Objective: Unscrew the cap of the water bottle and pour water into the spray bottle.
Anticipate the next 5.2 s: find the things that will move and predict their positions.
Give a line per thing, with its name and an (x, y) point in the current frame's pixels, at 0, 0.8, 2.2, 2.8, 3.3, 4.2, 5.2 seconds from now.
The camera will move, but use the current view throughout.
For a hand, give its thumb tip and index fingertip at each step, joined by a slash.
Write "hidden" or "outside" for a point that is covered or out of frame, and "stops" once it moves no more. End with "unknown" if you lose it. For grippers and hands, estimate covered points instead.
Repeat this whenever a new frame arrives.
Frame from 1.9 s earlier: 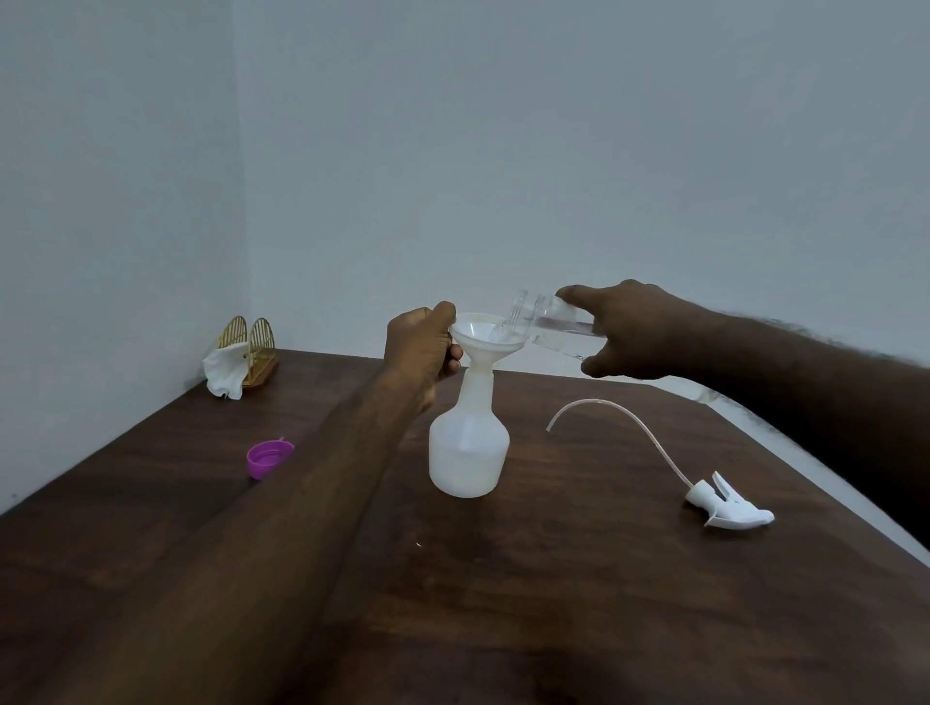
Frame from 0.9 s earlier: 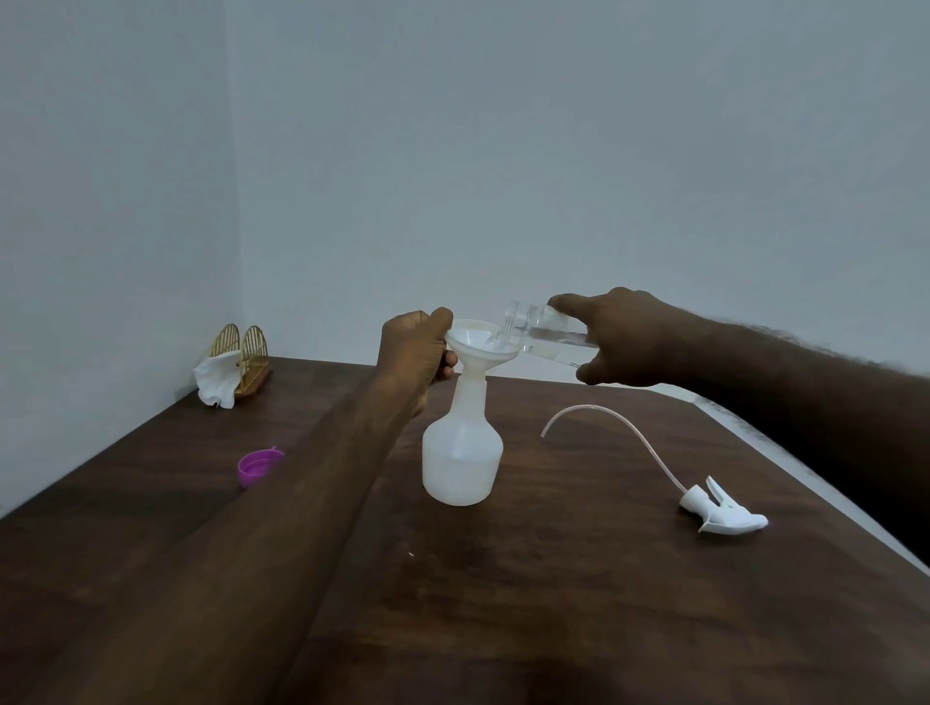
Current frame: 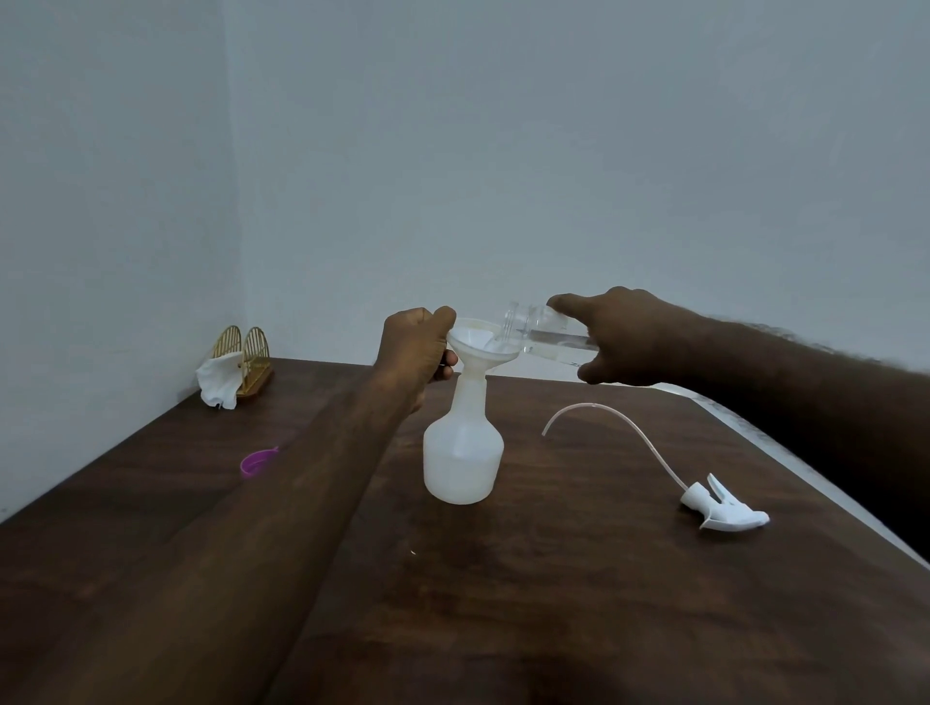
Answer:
clear plastic water bottle: (604, 349) (604, 349) (605, 335) (610, 330) (611, 329) (611, 324) (614, 320)
right hand: (576, 361)/(543, 294) (575, 362)/(543, 293) (581, 351)/(547, 284) (588, 348)/(554, 280) (589, 347)/(554, 280) (591, 343)/(553, 279) (595, 335)/(554, 273)

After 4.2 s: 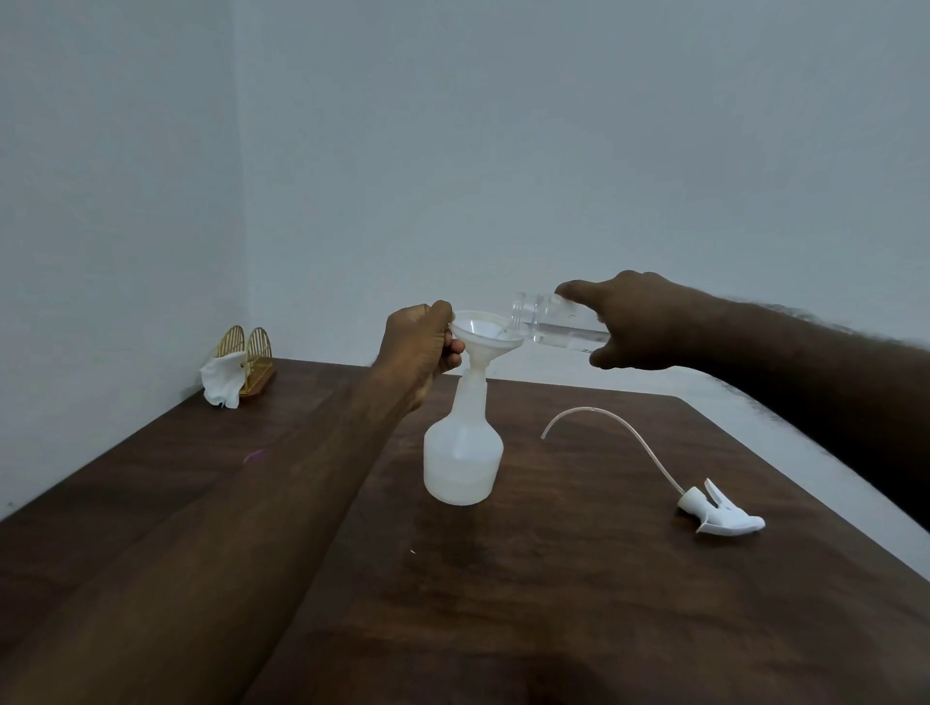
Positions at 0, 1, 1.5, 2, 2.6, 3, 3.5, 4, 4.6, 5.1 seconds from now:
clear plastic water bottle: (610, 330) (613, 326) (615, 322) (614, 316) (614, 297) (605, 268) (601, 256) (602, 256) (597, 277) (601, 269)
right hand: (590, 349)/(554, 284) (595, 340)/(554, 279) (598, 334)/(555, 275) (600, 330)/(553, 275) (601, 307)/(542, 268) (592, 283)/(529, 255) (592, 281)/(527, 256) (605, 290)/(527, 246) (599, 292)/(564, 265) (605, 286)/(566, 256)

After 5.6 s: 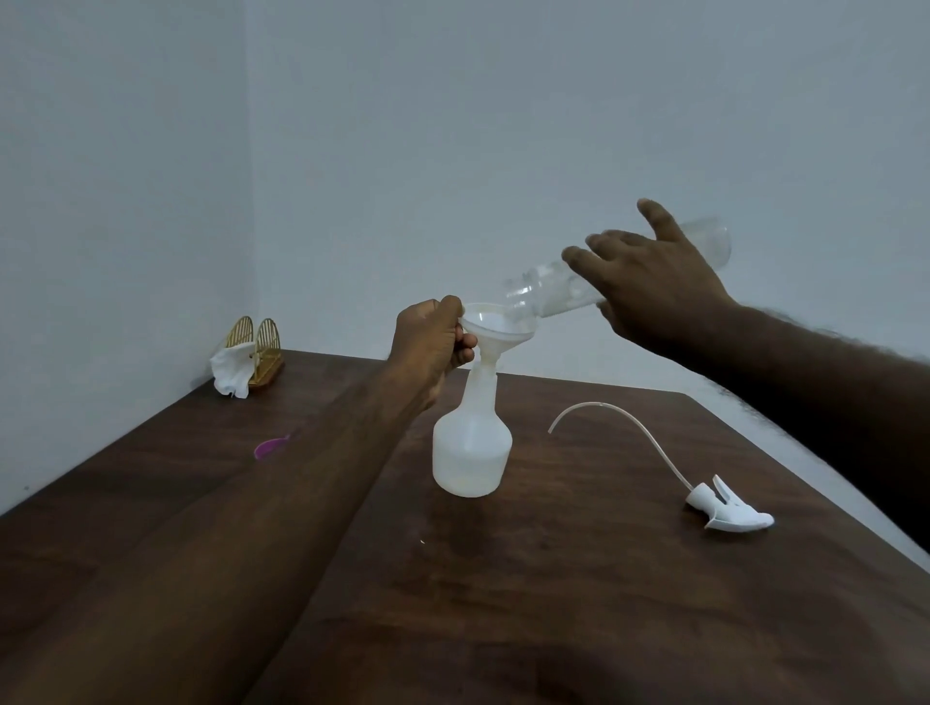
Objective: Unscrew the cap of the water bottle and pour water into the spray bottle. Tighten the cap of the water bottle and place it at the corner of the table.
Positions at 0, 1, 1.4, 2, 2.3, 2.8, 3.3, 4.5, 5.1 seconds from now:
clear plastic water bottle: (616, 270) (563, 372) (442, 405) (381, 416) stops
purple bottle cap: (267, 448) (267, 448) (272, 451) (277, 455) (282, 431) (396, 374) (393, 314) (356, 325) (361, 329)
white plastic funnel: (497, 327) (482, 351) stops
left hand: (458, 314)/(455, 324) (427, 304)/(445, 350) (339, 401)/(335, 430) (308, 457)/(274, 423) (314, 426)/(285, 407) (425, 376)/(386, 323) (421, 410)/(390, 391) (414, 426)/(388, 405) (413, 424)/(388, 406)
right hand: (620, 284)/(581, 253) (529, 376)/(573, 334) (411, 406)/(456, 376) (343, 431)/(390, 402) (376, 407)/(423, 408) (421, 313)/(396, 348) (394, 322)/(374, 287) (353, 337)/(349, 319) (345, 285)/(385, 292)

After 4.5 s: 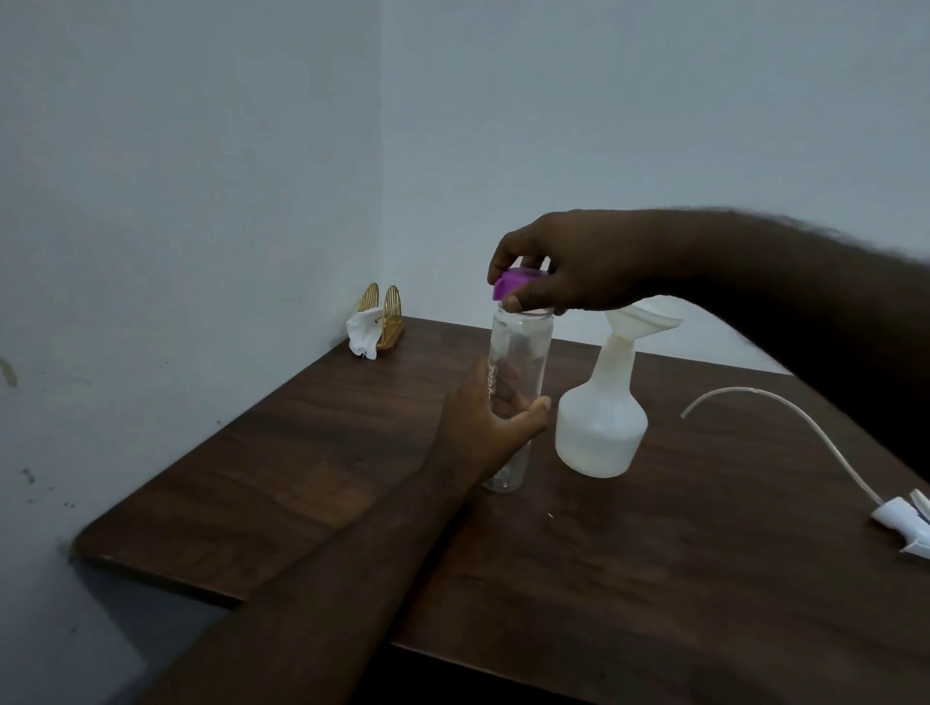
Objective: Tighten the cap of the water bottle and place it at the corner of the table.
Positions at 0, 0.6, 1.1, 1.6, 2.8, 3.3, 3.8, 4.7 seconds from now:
clear plastic water bottle: (514, 384) (513, 385) (513, 385) (510, 386) (503, 371) (508, 350) (488, 349) (469, 283)
purple bottle cap: (520, 286) (524, 291) (525, 293) (521, 293) (510, 289) (534, 258) (495, 264) (476, 234)
right hand: (497, 302)/(489, 284) (494, 247)/(527, 256) (535, 204)/(557, 256) (516, 308)/(482, 275) (461, 377)/(502, 336) (484, 340)/(520, 321) (466, 392)/(489, 358) (451, 303)/(483, 295)

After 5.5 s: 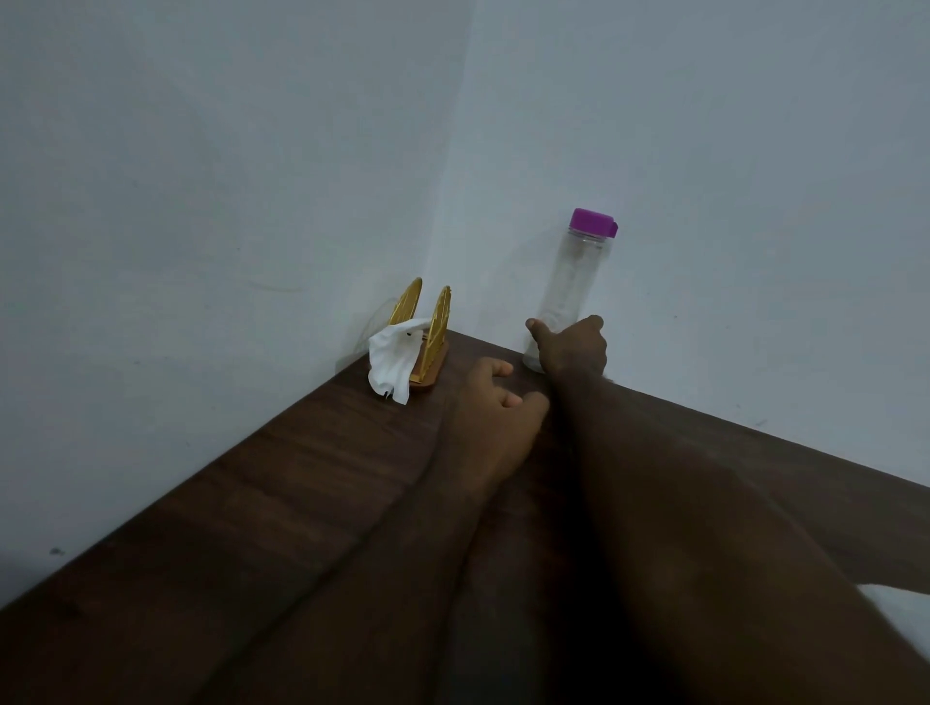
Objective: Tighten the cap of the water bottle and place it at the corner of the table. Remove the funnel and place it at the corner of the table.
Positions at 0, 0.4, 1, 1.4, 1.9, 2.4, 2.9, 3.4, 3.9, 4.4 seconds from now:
left hand: (537, 392)/(516, 360) (537, 390)/(516, 358) (541, 399)/(537, 381) (742, 508)/(762, 503) outside outside outside outside outside outside
right hand: (533, 319)/(579, 329) (530, 320)/(578, 335) (553, 360)/(546, 390) (757, 502)/(717, 500) outside outside outside outside outside outside

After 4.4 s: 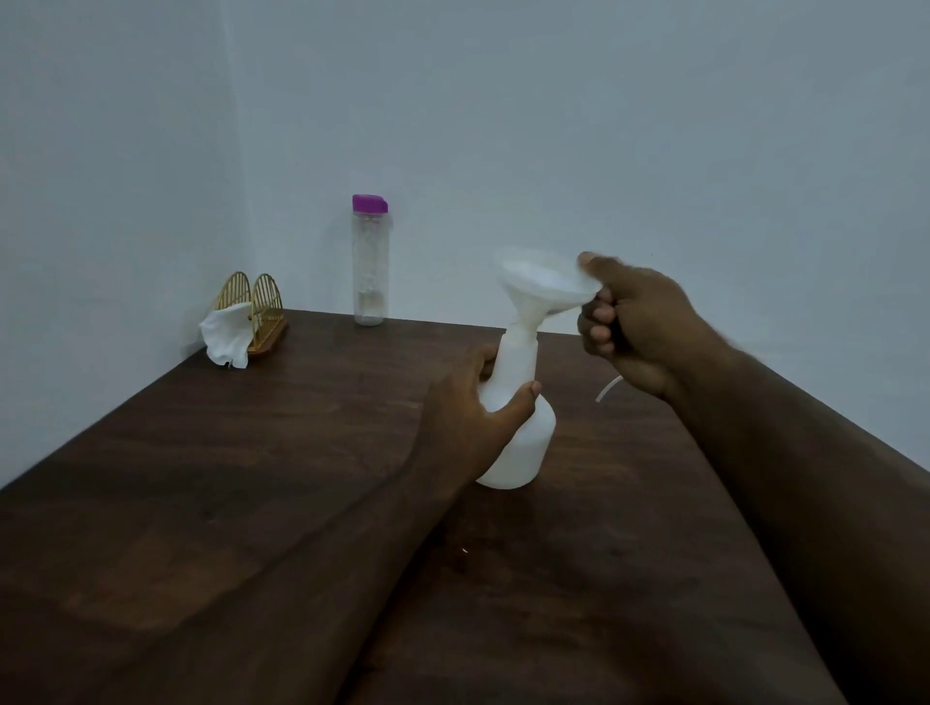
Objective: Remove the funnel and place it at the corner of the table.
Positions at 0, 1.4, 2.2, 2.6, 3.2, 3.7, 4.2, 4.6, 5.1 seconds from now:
white plastic funnel: (543, 282) (548, 267) (576, 256) (553, 268) (550, 278) (538, 269) (537, 273) (533, 264) (528, 286)
right hand: (580, 261)/(602, 298) (580, 255)/(599, 292) (616, 251)/(635, 283) (595, 259)/(611, 297) (577, 264)/(606, 302) (560, 251)/(588, 287) (560, 257)/(587, 294) (562, 244)/(582, 283) (565, 261)/(589, 300)

